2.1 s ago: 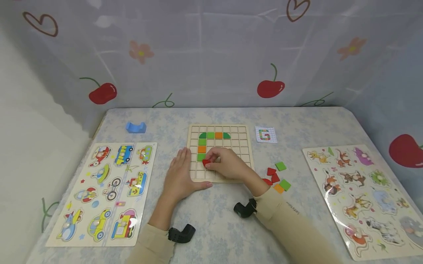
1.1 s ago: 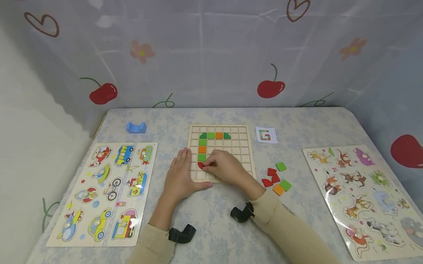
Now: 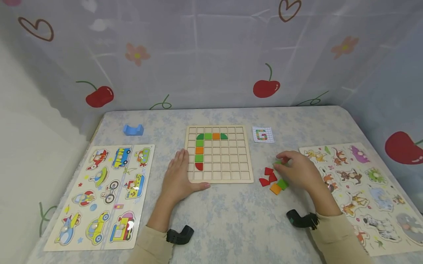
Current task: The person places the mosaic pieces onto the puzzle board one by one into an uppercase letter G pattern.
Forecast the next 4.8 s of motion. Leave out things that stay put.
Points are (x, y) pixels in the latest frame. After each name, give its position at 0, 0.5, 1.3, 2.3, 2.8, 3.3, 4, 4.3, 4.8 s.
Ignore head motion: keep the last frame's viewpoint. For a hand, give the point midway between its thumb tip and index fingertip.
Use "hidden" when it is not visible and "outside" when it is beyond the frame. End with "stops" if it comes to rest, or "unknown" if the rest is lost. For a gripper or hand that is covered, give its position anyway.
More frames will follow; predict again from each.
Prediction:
light green square mosaic piece: (278, 162) (276, 165) (261, 157) (207, 165) stops
right hand: (276, 163) (278, 165) (263, 157) (209, 166) (209, 168) (223, 171) (272, 185) (275, 189) (276, 191)

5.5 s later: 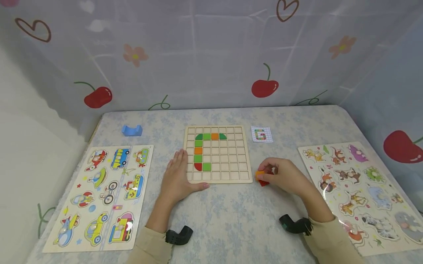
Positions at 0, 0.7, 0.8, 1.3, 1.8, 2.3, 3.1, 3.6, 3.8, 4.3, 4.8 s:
orange square mosaic piece: (260, 175) (217, 164) stops
red quarter-circle mosaic piece: (267, 171) (267, 171) (267, 171) (267, 171) (267, 171) (267, 171) (259, 166) (229, 166) (225, 165) stops
right hand: (259, 176) (217, 166) (216, 167) (216, 169) (239, 168) (269, 169) (261, 166) (231, 166) (226, 166) (225, 169) (245, 172)

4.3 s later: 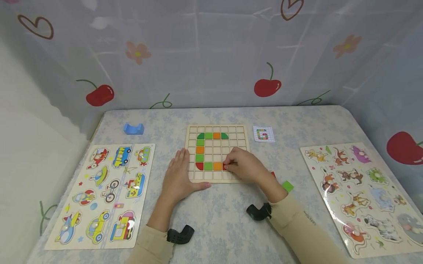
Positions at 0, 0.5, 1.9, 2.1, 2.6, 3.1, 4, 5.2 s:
light green square mosaic piece: (288, 186) hidden (284, 173) (274, 165) (236, 157) (226, 157) stops
right hand: (227, 168) (247, 172) (282, 174) (273, 166) (236, 157) (226, 157) (261, 162) (274, 173)

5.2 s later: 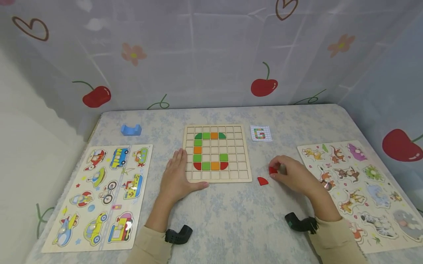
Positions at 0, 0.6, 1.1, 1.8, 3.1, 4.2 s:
red quarter-circle mosaic piece: (273, 170) (241, 154) (222, 148) stops
right hand: (272, 172) (241, 155) (223, 148) (234, 152) (264, 182) unknown

